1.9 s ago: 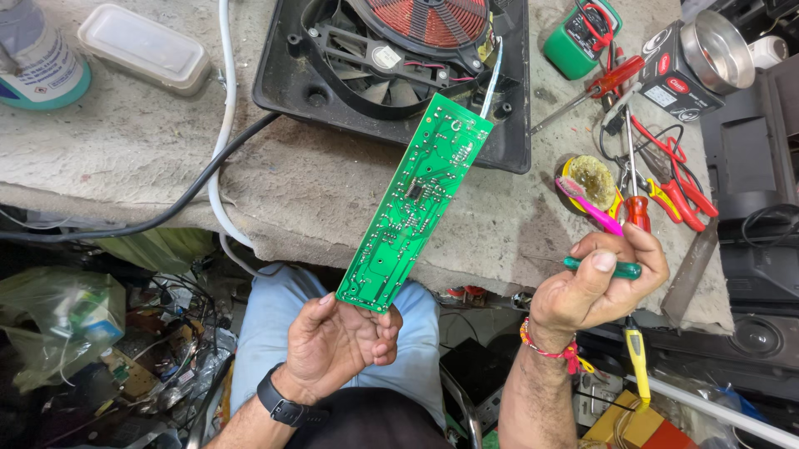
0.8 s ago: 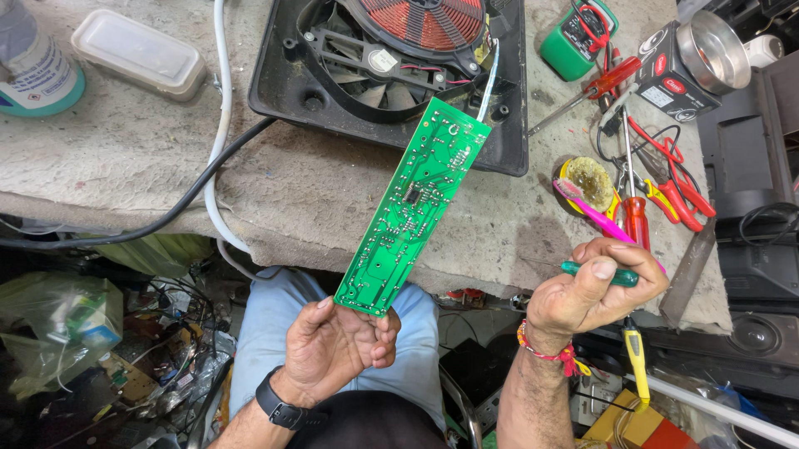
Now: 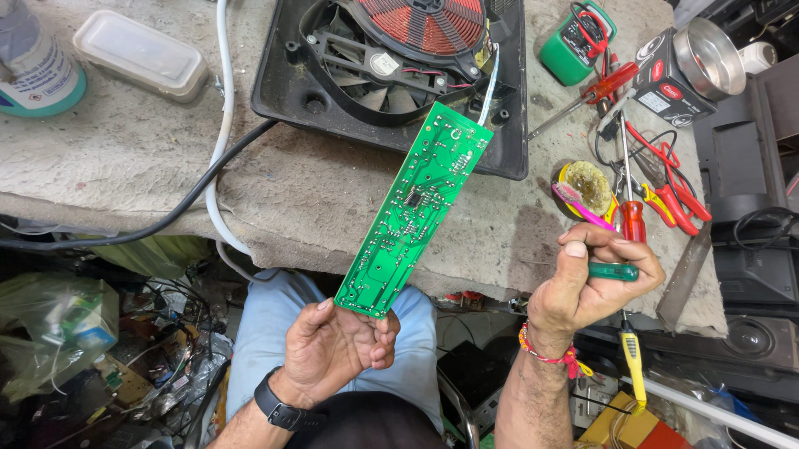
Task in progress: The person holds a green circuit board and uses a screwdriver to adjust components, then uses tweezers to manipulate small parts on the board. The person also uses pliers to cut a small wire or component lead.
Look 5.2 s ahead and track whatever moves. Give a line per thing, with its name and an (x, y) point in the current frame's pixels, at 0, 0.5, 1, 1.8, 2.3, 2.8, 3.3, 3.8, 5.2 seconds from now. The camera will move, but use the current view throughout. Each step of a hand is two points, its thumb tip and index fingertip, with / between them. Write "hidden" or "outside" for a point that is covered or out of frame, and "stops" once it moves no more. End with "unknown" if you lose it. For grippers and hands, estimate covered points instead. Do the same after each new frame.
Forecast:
green-handled screwdriver: (598, 269) (583, 272) (605, 222) (575, 211) (556, 179) (512, 161) stops
right hand: (581, 244)/(613, 249) (617, 285)/(596, 259) (600, 243)/(624, 244) (576, 231)/(603, 219) (565, 204)/(578, 185) (526, 188)/(534, 171) (525, 185)/(534, 168) (518, 181)/(530, 163) (521, 180)/(531, 161)

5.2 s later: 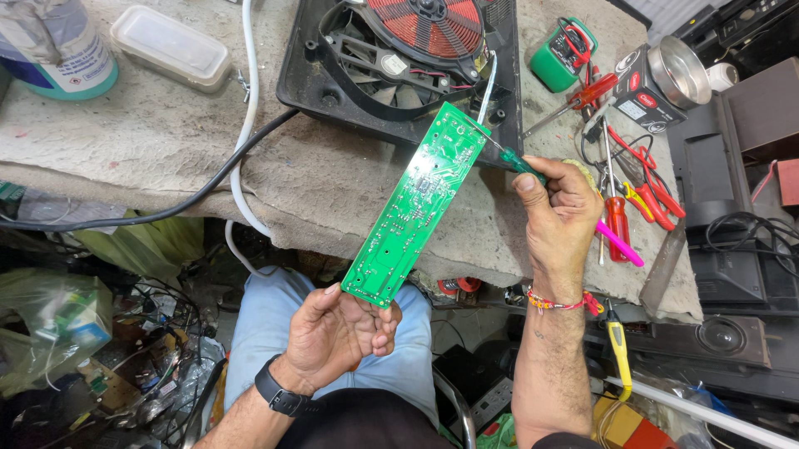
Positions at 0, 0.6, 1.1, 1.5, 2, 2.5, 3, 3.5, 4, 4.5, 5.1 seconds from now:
green-handled screwdriver: (508, 156) (508, 155) (624, 168) (567, 170) (546, 177) (516, 175) (502, 177) (505, 169) (503, 167) (516, 156) (539, 124)
right hand: (519, 177)/(528, 160) (517, 176)/(525, 160) (621, 184)/(628, 175) (578, 195)/(581, 181) (564, 199)/(565, 186) (532, 196)/(532, 183) (511, 199)/(520, 193) (513, 188)/(522, 181) (510, 187)/(519, 177) (528, 173)/(544, 159) (554, 134)/(566, 111)

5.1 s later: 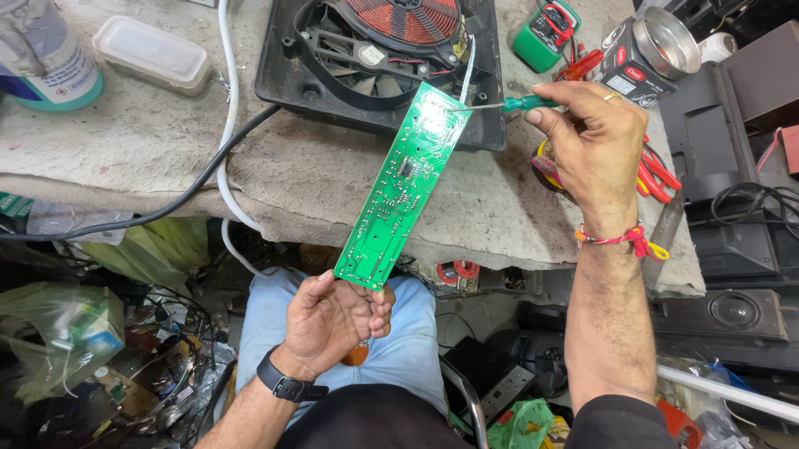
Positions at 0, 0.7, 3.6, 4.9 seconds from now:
green circuit board: (402, 187) (405, 198) hidden (407, 212)
left hand: (323, 269)/(374, 300) (324, 283)/(377, 311) (418, 378)/(414, 358) (328, 381)/(324, 372)

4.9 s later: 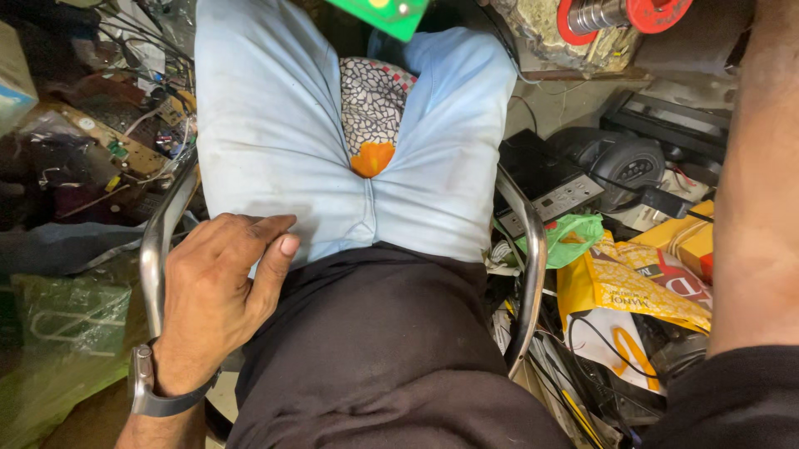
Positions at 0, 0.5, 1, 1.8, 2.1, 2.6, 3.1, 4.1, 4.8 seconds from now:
green circuit board: (385, 12) (385, 12) (385, 12) (385, 12) (385, 12) (385, 12) outside outside outside
dark blue tweezers: hidden hidden hidden (532, 200) (479, 231) (664, 243) (749, 165) hidden hidden
left hand: (295, 237)/(288, 223) (293, 231)/(287, 213) (395, 98)/(392, 84) (371, 252)/(363, 176) (370, 282)/(373, 249) (320, 282)/(143, 248) (301, 158)/(29, 99) (299, 171)/(71, 137) (303, 170)/(84, 122)

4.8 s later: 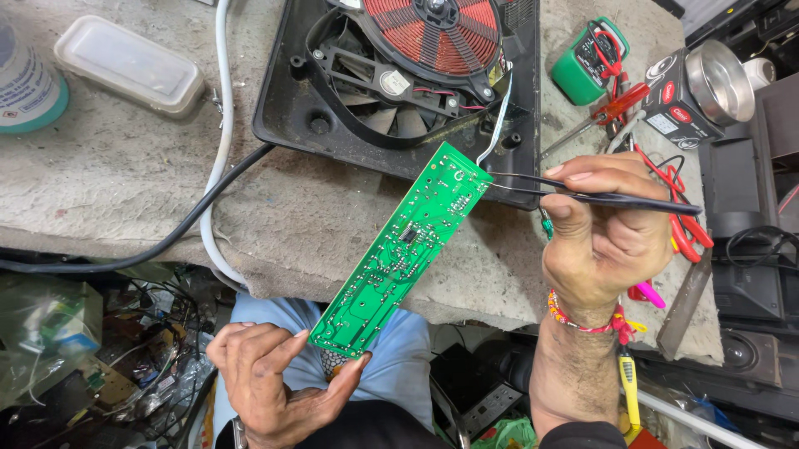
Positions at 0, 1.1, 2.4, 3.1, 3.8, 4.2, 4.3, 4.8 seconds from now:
dark blue tweezers: (597, 197) (602, 190) (657, 193) (579, 241) (581, 236) (579, 234) (579, 232) (578, 223)
right hand: (541, 189)/(581, 180) (559, 186)/(595, 175) (602, 193)/(646, 159) (535, 230)/(584, 222) (545, 228)/(592, 220) (543, 226)/(591, 219) (543, 225)/(590, 218) (541, 214)/(586, 207)

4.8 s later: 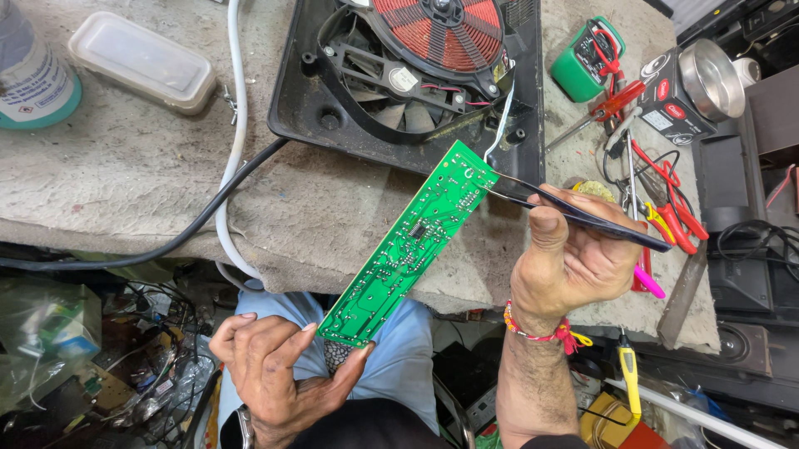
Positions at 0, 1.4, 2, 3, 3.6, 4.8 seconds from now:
dark blue tweezers: (579, 217) (581, 218) (596, 131) (575, 112) (573, 109) (584, 233)
right hand: (543, 208)/(586, 201) (532, 213)/(585, 196) (561, 158)/(582, 132) (554, 142)/(556, 118) (553, 140)/(556, 114) (552, 242)/(590, 210)

